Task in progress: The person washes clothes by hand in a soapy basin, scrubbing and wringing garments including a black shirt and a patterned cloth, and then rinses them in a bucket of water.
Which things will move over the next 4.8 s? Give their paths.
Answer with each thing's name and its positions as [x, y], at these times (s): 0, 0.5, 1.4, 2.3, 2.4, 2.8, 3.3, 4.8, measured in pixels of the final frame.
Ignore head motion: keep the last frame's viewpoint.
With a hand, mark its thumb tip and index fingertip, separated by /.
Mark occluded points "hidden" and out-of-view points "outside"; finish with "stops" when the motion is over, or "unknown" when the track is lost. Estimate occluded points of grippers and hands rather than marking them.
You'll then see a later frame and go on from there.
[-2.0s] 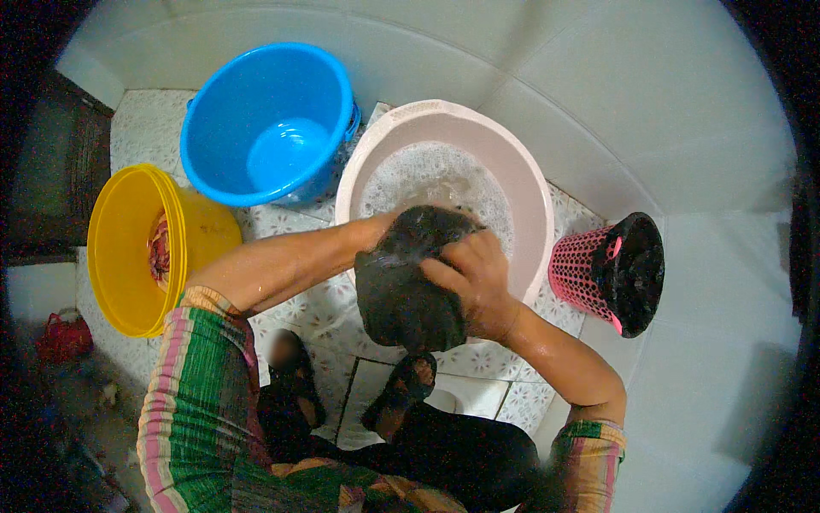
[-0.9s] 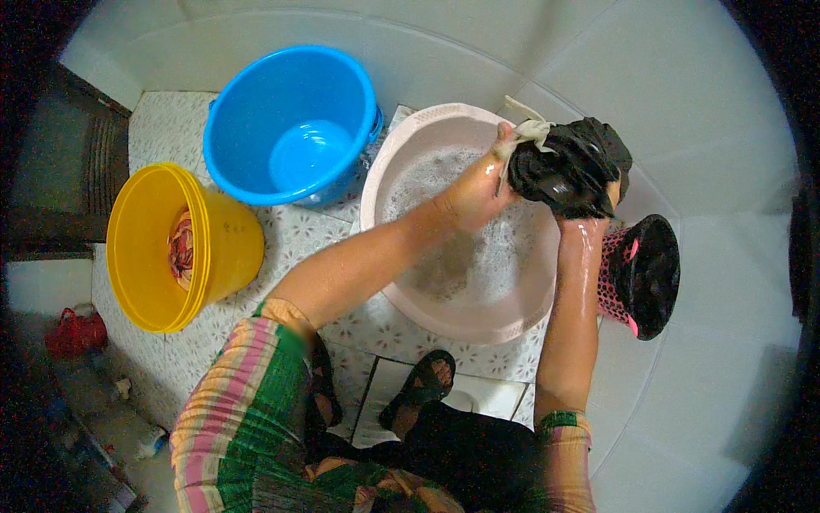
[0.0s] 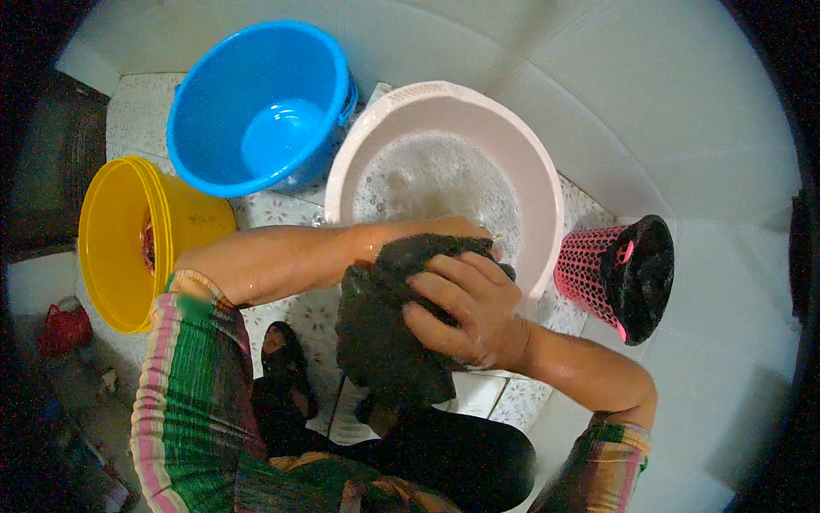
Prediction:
black garment: [397, 314] [451, 257] [456, 307] [559, 195] [568, 189] [428, 316] [380, 324] [467, 284]
left hand: [465, 267]/[472, 264] [467, 259]/[477, 266] [513, 202]/[523, 207] [471, 145]/[503, 146] [476, 155]/[506, 147] [484, 245]/[488, 237] [440, 298]/[459, 286] [490, 157]/[530, 145]
right hand: [429, 332]/[408, 314] [448, 273]/[455, 233] [472, 256]/[468, 245] [617, 180]/[578, 148] [619, 183]/[585, 149] [448, 313]/[461, 287] [402, 334]/[379, 311] [484, 241]/[450, 219]

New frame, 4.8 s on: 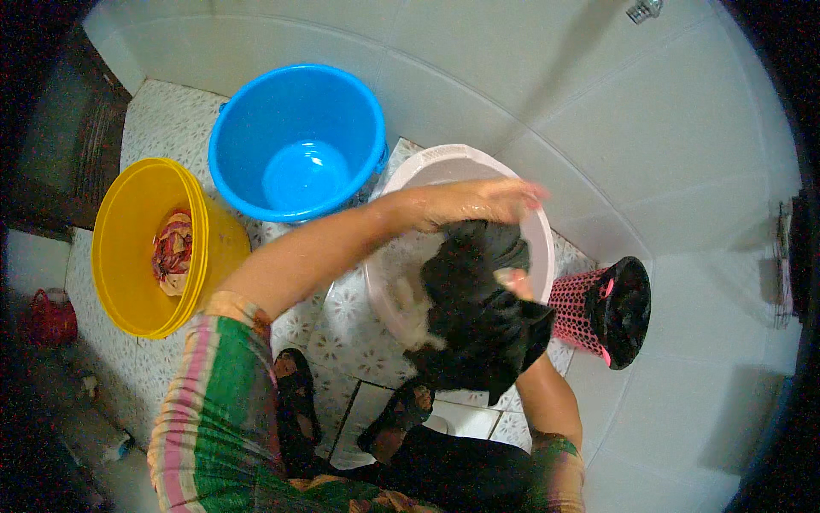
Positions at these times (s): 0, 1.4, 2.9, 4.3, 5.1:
black garment: [480, 308] [500, 293] [196, 244] [200, 294] [167, 290]
left hand: [505, 212]/[527, 203] [493, 227]/[521, 249] [210, 282]/[198, 263] [206, 293]/[200, 277] [178, 348]/[174, 334]
right hand: [492, 275]/[462, 261] [489, 305]/[501, 278] [389, 274]/[388, 259] [379, 280]/[381, 267] [358, 286]/[361, 256]

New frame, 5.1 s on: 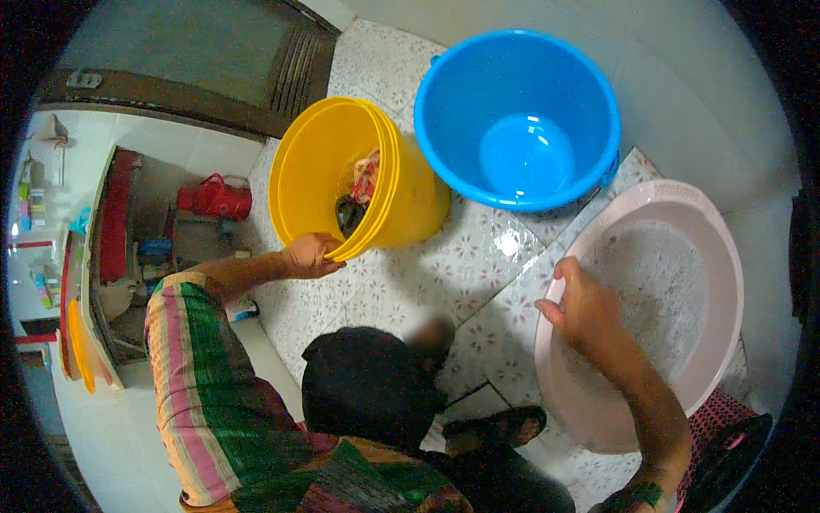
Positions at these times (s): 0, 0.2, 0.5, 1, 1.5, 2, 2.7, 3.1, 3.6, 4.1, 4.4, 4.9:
black garment: [348, 214] [348, 214] [348, 214] [348, 214] [367, 221] [367, 218] [319, 172] [319, 172] [366, 209] [373, 219] [332, 188] [332, 188]
red and peach patterned cloth: [366, 177] [366, 177] [366, 177] [366, 177] [366, 177] [403, 189] [385, 163] [401, 178] [420, 206] [419, 182] [396, 178] [396, 178]
yellow bucket: [351, 178] [352, 180] [350, 186] [342, 184] [355, 190] [355, 190] [355, 190] [355, 190] [355, 190] [355, 190] [354, 196] [327, 174]
left hand: [339, 268]/[342, 253] [335, 266]/[341, 253] [341, 272]/[351, 258] [347, 280]/[360, 261] [377, 279]/[378, 243] [405, 237]/[390, 224] [390, 183]/[394, 172] [400, 186]/[391, 176] [410, 211]/[405, 204] [395, 204]/[397, 197] [339, 181]/[351, 173] [342, 236]/[352, 237]
right hand: [544, 303]/[562, 274] [548, 306]/[563, 277] [559, 308]/[568, 275] [564, 307]/[570, 271] [370, 220]/[374, 200] [406, 201]/[418, 190] [401, 164]/[410, 161] [417, 188]/[425, 173] [421, 213]/[430, 201] [422, 230]/[433, 222] [395, 281]/[407, 279] [349, 296]/[365, 275]

